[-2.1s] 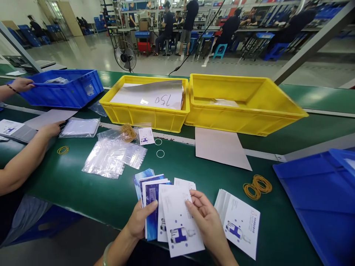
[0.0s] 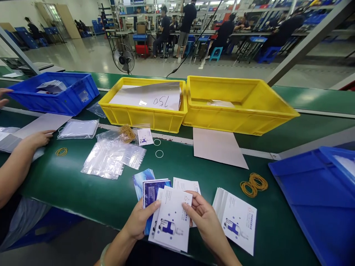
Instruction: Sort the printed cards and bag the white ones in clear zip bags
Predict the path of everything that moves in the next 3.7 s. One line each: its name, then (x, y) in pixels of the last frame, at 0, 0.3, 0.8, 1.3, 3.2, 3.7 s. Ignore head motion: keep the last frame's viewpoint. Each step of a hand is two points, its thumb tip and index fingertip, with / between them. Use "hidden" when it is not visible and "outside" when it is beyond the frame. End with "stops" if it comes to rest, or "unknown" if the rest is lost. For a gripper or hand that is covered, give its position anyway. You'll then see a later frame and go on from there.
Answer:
stack of blue printed cards: (154, 201) (151, 199) (152, 199) (150, 196) (115, 264) (114, 242)
left hand: (158, 199)/(162, 195) (146, 187)/(155, 185) (148, 187)/(159, 187) (144, 183)/(152, 183) (108, 243)/(131, 236) (98, 241)/(130, 212)
right hand: (182, 199)/(180, 195) (191, 200)/(196, 180) (194, 210)/(188, 206) (197, 198)/(197, 188) outside/(99, 260) outside/(116, 257)

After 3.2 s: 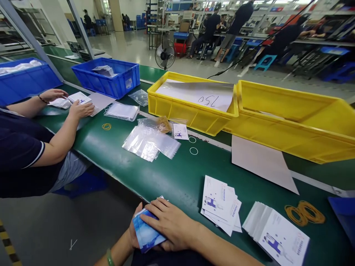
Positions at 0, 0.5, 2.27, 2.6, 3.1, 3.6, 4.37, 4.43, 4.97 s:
stack of blue printed cards: (150, 228) (162, 207) (191, 197) (196, 204) (191, 196) (189, 194) (190, 196) (191, 196) (200, 201)
left hand: (143, 209)/(163, 211) (150, 201)/(174, 189) (185, 192)/(195, 188) (199, 206)/(207, 202) (186, 187)/(195, 188) (186, 186)/(197, 182) (185, 186)/(193, 186) (185, 187)/(192, 188) (185, 186)/(200, 189)
right hand: (155, 251)/(138, 218) (173, 237)/(163, 219) (258, 218)/(257, 203) (225, 193)/(218, 196) (221, 210)/(215, 192) (248, 219)/(236, 213) (222, 207)/(220, 190) (218, 214)/(205, 201) (241, 229)/(224, 215)

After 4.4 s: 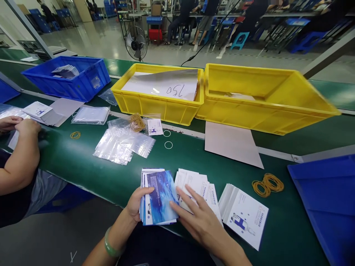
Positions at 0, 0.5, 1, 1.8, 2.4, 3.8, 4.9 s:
stack of blue printed cards: (159, 197) (162, 203) (158, 205) (159, 202) (156, 200) (158, 195) (156, 182)
left hand: (153, 189)/(162, 187) (150, 190)/(167, 188) (161, 198)/(170, 192) (155, 182)/(165, 187) (163, 197)/(167, 190) (159, 180)/(163, 182) (162, 182)/(164, 181)
right hand: (183, 210)/(170, 200) (196, 225)/(180, 215) (192, 193)/(188, 184) (181, 224)/(168, 216) (183, 195)/(181, 187) (197, 194)/(193, 190) (206, 187)/(204, 180)

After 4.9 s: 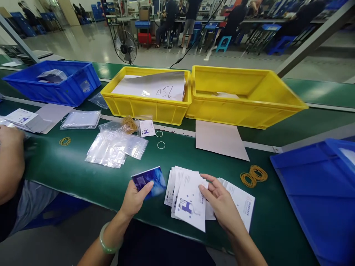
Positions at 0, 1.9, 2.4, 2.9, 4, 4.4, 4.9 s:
stack of white printed cards: (239, 203) hidden (276, 229) (258, 232) (153, 198) (170, 177) (162, 171)
loose pile of white printed cards: (187, 195) hidden (252, 207) (244, 218) hidden hidden hidden

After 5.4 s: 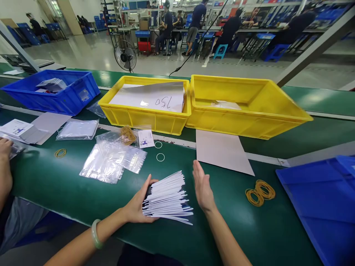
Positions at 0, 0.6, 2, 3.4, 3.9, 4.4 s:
left hand: (158, 220)/(150, 175) (160, 214)/(145, 172) (160, 223)/(145, 175) (163, 213)/(143, 174) (160, 225)/(142, 175) (161, 222)/(145, 175)
right hand: (202, 179)/(192, 162) (205, 184)/(193, 167) (193, 181)/(179, 166) (198, 182)/(179, 167) (189, 176)/(172, 166) (195, 200)/(183, 181)

